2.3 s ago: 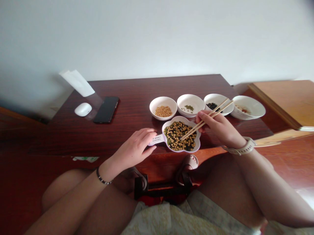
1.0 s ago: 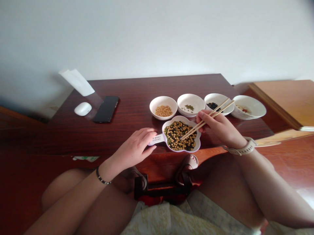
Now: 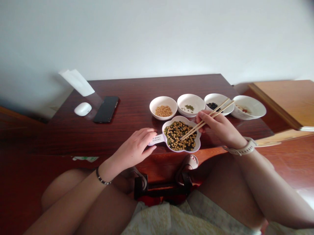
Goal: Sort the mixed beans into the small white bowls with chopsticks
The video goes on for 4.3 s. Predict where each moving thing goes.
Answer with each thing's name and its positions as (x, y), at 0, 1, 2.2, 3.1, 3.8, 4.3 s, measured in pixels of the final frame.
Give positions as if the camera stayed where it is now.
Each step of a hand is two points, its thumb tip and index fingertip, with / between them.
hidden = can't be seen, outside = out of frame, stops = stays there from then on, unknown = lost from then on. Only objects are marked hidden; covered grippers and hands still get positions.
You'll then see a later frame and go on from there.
right hand: (197, 113)/(198, 124) (197, 113)/(198, 124) (201, 110)/(201, 124) (201, 110)/(202, 124) (200, 110)/(203, 124) (204, 108)/(205, 122)

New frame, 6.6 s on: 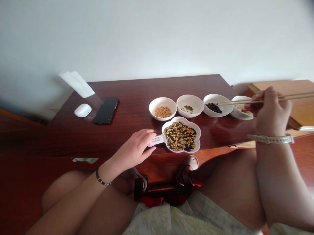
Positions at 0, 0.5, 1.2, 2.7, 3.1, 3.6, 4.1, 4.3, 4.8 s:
pair of wooden chopsticks: (265, 100) (255, 100) (215, 113) (213, 115) (213, 115) (210, 117) stops
right hand: (267, 91)/(257, 99) (252, 90)/(246, 99) (211, 103)/(206, 116) (205, 106)/(204, 118) (204, 106)/(204, 118) (203, 108)/(202, 119) (202, 108)/(202, 120) stops

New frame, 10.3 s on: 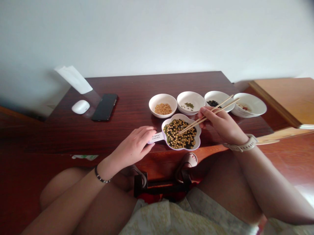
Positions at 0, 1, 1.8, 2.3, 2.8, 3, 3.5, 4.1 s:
right hand: (199, 107)/(200, 119) (199, 107)/(200, 120) (198, 107)/(200, 120) (199, 107)/(200, 119) (204, 103)/(203, 116) (206, 104)/(206, 116) (202, 106)/(202, 117) (201, 107)/(201, 118)

